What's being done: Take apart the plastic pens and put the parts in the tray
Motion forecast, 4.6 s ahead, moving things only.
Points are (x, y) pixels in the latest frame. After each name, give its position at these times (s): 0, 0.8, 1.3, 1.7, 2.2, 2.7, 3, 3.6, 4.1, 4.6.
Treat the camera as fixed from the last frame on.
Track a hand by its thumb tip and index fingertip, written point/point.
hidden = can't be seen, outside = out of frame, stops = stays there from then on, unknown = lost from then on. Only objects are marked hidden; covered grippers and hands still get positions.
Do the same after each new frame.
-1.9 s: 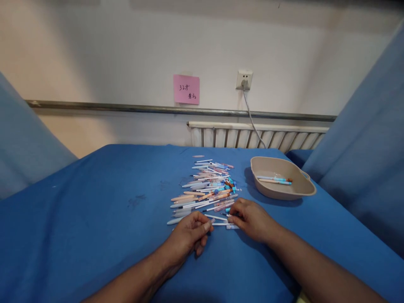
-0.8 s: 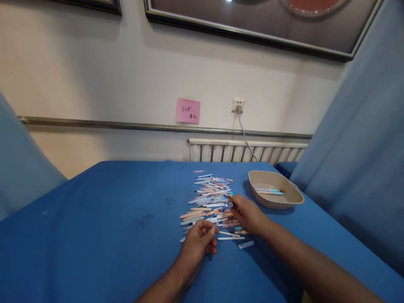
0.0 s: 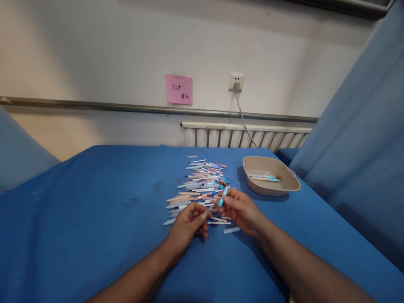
translucent pen barrel: (206, 214) (202, 218) (200, 224) (202, 228) (203, 228) (205, 230) (207, 233) (205, 226) (204, 226) (205, 221)
turquoise pen top: (223, 197) (216, 211) (215, 219) (221, 222) (221, 222) (225, 225) (227, 228) (217, 225) stops
left hand: (212, 214)/(207, 215) (207, 219)/(204, 218) (208, 224)/(206, 223) (211, 228)/(209, 223) (211, 228)/(210, 225) (212, 232)/(211, 224) (211, 237)/(214, 222) (211, 225)/(205, 235) (208, 225)/(205, 233) (206, 222)/(202, 229)
right hand: (224, 198)/(221, 198) (220, 210)/(217, 217) (221, 218)/(216, 222) (218, 226)/(216, 224) (215, 225)/(218, 226) (216, 227)/(218, 231) (216, 229)/(221, 237) (217, 224)/(220, 231) (217, 225)/(220, 235) (219, 223)/(224, 231)

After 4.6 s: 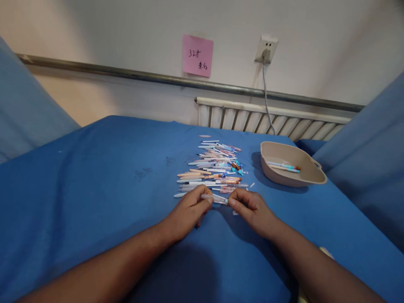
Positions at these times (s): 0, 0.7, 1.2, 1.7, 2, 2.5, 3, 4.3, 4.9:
translucent pen barrel: (213, 198) (230, 214) (244, 232) (265, 258) (282, 278) (224, 193) (216, 197) (217, 200) (217, 201)
turquoise pen top: (227, 201) (240, 177) stops
left hand: (215, 198)/(210, 204) (235, 219)/(230, 220) unknown
right hand: (228, 202)/(233, 210) (237, 177)/(235, 176) (238, 171)/(235, 168) (245, 165)/(241, 165) (256, 141)/(250, 143) (245, 163)/(240, 174) (217, 188)/(220, 196) (219, 185)/(220, 192) (235, 168)/(236, 173)

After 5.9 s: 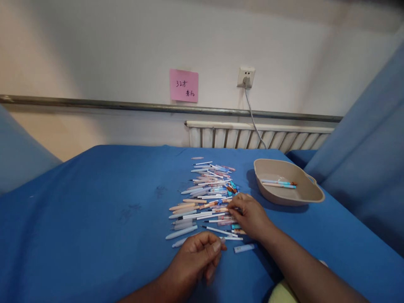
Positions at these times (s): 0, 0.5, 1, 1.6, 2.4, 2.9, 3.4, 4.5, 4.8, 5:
translucent pen barrel: (221, 241) (218, 235) (212, 227) (212, 229) (208, 233) (209, 235) (209, 238) (198, 224) (195, 224) (198, 220)
white ink refill: (230, 238) (230, 238) (230, 238) (230, 238) (230, 238) (230, 238) (230, 238) (230, 238) (223, 244) (223, 239)
left hand: (222, 242)/(223, 251) (220, 236)/(220, 245) (215, 228)/(214, 237) (216, 229)/(214, 238) (211, 225)/(218, 231) (212, 227)/(218, 231) (211, 222)/(218, 228) (202, 215)/(206, 216) (199, 213)/(203, 217) (202, 215)/(206, 219)
right hand: (232, 209)/(228, 209) (233, 207)/(229, 210) (244, 215)/(243, 217) (245, 221)/(242, 223) (239, 226)/(238, 226) (241, 223)/(240, 223) (241, 223)/(241, 224) (235, 239)/(235, 240) (234, 245)/(232, 247) (235, 243)/(233, 244)

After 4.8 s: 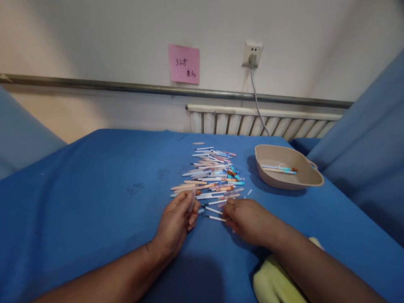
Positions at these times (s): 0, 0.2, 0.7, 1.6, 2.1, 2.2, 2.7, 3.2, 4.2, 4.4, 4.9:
translucent pen barrel: (192, 201) (195, 197) (195, 194) (198, 212) (191, 209) (191, 209) (193, 211) (193, 210) (193, 211) (193, 209) (192, 208)
white ink refill: (218, 219) (218, 214) (233, 190) (235, 191) (232, 193) (232, 194) (232, 194) (232, 193) (223, 203) (221, 207) (216, 213)
left hand: (196, 191)/(200, 195) (199, 193)/(203, 198) (201, 194)/(200, 199) (208, 215)/(204, 223) (208, 209)/(203, 217) (208, 209)/(203, 218) (207, 210)/(205, 215) (208, 211)/(205, 219) (209, 209)/(209, 215) (209, 210)/(207, 217) (211, 205)/(201, 217)
right hand: (229, 221)/(228, 223) (230, 219)/(229, 220) (232, 189)/(235, 192) (232, 190)/(235, 189) (235, 188)/(237, 191) (236, 186)/(238, 191) (235, 187)/(237, 190) (234, 188)/(237, 191) (225, 201)/(227, 203) (223, 203)/(224, 206) (221, 205)/(215, 209)

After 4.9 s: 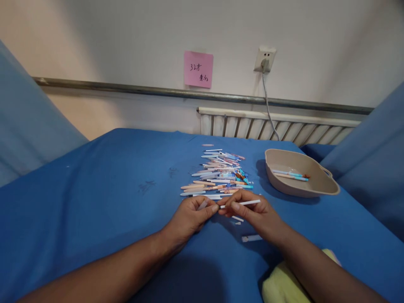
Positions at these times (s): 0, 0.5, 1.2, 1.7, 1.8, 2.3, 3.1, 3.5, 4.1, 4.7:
translucent pen barrel: (203, 205) (202, 209) (211, 216) (212, 219) (213, 219) (215, 228) (210, 233) (215, 221) (221, 225) (221, 224)
white ink refill: (241, 204) (246, 198) (244, 200) (241, 204) (240, 202) (237, 212) (226, 217) (224, 211) (229, 219) (229, 218)
left hand: (222, 204)/(211, 215) (210, 194)/(214, 207) (219, 205)/(219, 220) (221, 208)/(216, 222) (222, 208)/(217, 223) (226, 215)/(223, 224) (227, 216)/(229, 223) (225, 216)/(223, 221) (232, 223)/(227, 230) (232, 222)/(226, 228)
right hand: (232, 204)/(226, 208) (240, 197)/(232, 200) (239, 201)/(234, 205) (235, 204)/(232, 209) (234, 205)/(232, 207) (228, 218)/(235, 218) (230, 206)/(237, 212) (235, 197)/(240, 207) (251, 215)/(253, 217) (253, 212)/(248, 214)

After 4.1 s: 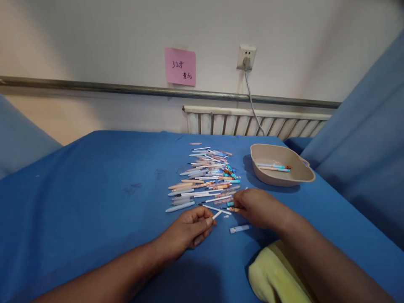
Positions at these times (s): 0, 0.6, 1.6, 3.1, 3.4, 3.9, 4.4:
orange pen top: (235, 210) (233, 206) (242, 184) (224, 221) stops
pale blue pen top: (240, 228) (240, 228) (240, 228) (230, 203) (225, 201) (227, 195) (224, 199)
right hand: (238, 210)/(240, 211) (239, 206)/(235, 209) (246, 186)/(240, 186) (226, 209)/(222, 209) (222, 207)/(223, 204) (223, 200)/(225, 199) (219, 203)/(223, 201)

